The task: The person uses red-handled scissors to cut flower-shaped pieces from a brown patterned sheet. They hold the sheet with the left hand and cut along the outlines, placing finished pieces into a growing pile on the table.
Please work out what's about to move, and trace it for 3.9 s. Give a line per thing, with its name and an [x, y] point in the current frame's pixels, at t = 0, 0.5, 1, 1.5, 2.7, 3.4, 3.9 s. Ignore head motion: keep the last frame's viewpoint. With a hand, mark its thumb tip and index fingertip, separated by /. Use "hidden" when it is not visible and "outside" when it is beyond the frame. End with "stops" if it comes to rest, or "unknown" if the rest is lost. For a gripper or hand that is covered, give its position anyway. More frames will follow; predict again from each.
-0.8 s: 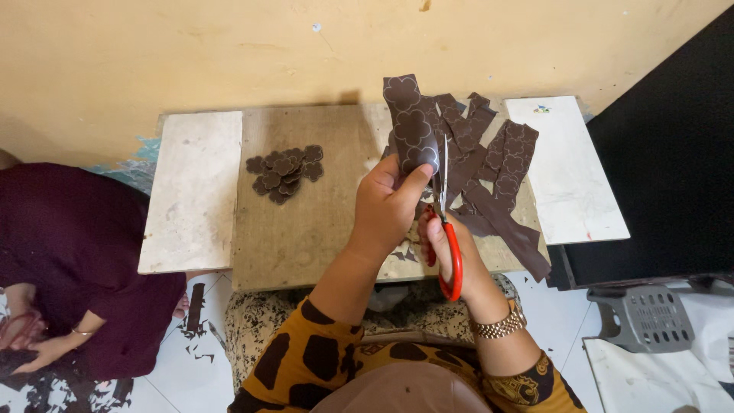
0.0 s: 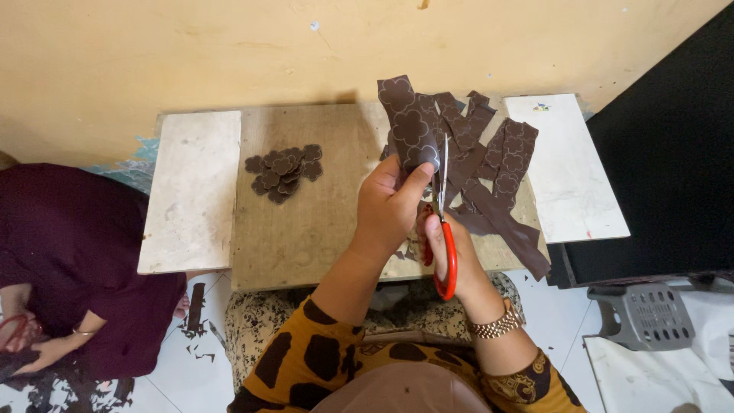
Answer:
left hand: [427, 169]/[430, 162] [420, 162]/[430, 160] [422, 164]/[430, 161] [424, 165]/[424, 167] stops
right hand: [432, 218]/[420, 237] [433, 218]/[428, 243] [442, 223]/[425, 246] [439, 225]/[426, 242] [436, 226]/[430, 242] [438, 230]/[430, 243] [439, 231]/[430, 244]

